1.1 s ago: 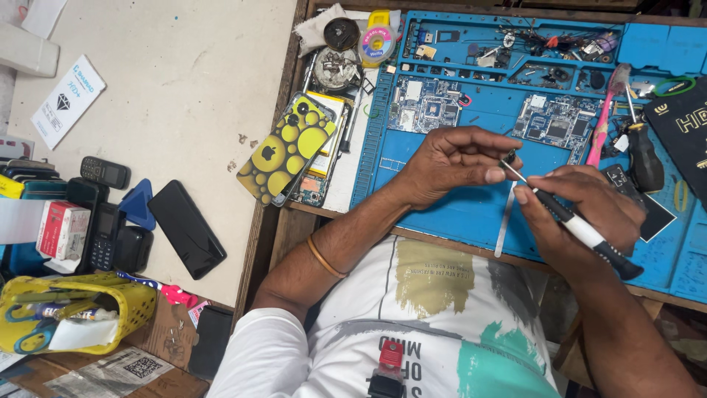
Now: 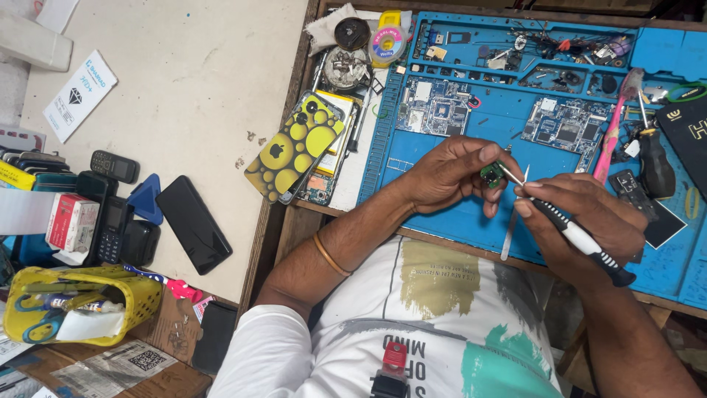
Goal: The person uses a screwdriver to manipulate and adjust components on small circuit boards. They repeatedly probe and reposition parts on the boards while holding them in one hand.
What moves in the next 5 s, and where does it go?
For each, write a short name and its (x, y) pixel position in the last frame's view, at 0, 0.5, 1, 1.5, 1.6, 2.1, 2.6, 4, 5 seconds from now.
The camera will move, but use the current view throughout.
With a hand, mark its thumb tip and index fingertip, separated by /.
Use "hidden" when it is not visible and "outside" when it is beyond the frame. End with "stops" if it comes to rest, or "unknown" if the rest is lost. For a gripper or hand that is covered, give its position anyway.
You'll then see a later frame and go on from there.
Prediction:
black and white precision screwdriver: (570, 228) (570, 229) (575, 230) (610, 199) (590, 202) (524, 202) (558, 209) (564, 203) (572, 205)
small green circuit board: (492, 175) (494, 179) (498, 181) (469, 154) (469, 149) (486, 171) (520, 168) (518, 169) (524, 162)
left hand: (487, 146)/(514, 178) (490, 157)/(516, 181) (498, 166)/(520, 177) (471, 114)/(510, 121) (459, 106)/(508, 102) (428, 109)/(517, 97) (506, 174)/(518, 149) (503, 161)/(505, 135) (504, 166)/(512, 140)
right hand: (519, 199)/(533, 186) (519, 200)/(533, 186) (519, 192)/(537, 188) (566, 169)/(569, 154) (547, 168)/(550, 158) (492, 182)/(501, 171) (528, 173)/(547, 169) (516, 182)/(543, 166) (521, 180)/(552, 168)

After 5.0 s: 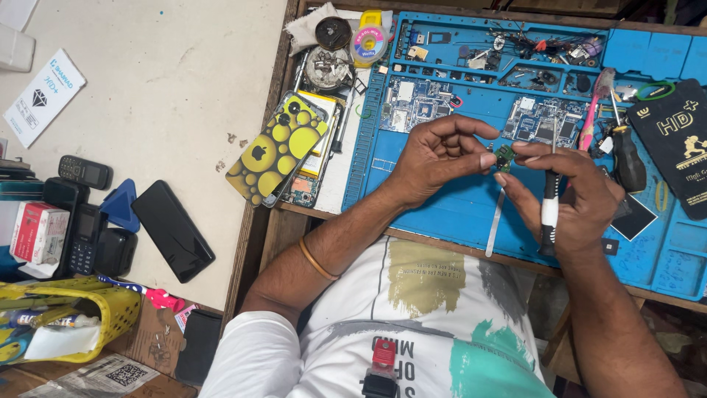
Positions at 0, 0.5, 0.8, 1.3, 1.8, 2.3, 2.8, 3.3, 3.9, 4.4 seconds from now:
small green circuit board: (504, 157) (508, 156) (509, 157) (509, 159) (509, 159) (509, 159) (510, 161) (508, 168) (514, 166) (505, 174)
left hand: (485, 161)/(492, 136) (489, 164)/(505, 137) (490, 169)/(504, 138) (489, 170)/(505, 141) (488, 171)/(503, 144) (488, 165)/(507, 137) (487, 164)/(495, 156) (484, 161)/(494, 153) (483, 164)/(495, 156) (490, 164)/(507, 172)
right hand: (502, 174)/(531, 162) (509, 171)/(539, 160) (511, 173)/(541, 162) (511, 174)/(541, 163) (512, 177)/(543, 162) (508, 176)/(540, 160) (504, 179)/(542, 159) (498, 184)/(536, 163) (505, 183)/(543, 161) (494, 188)/(535, 170)

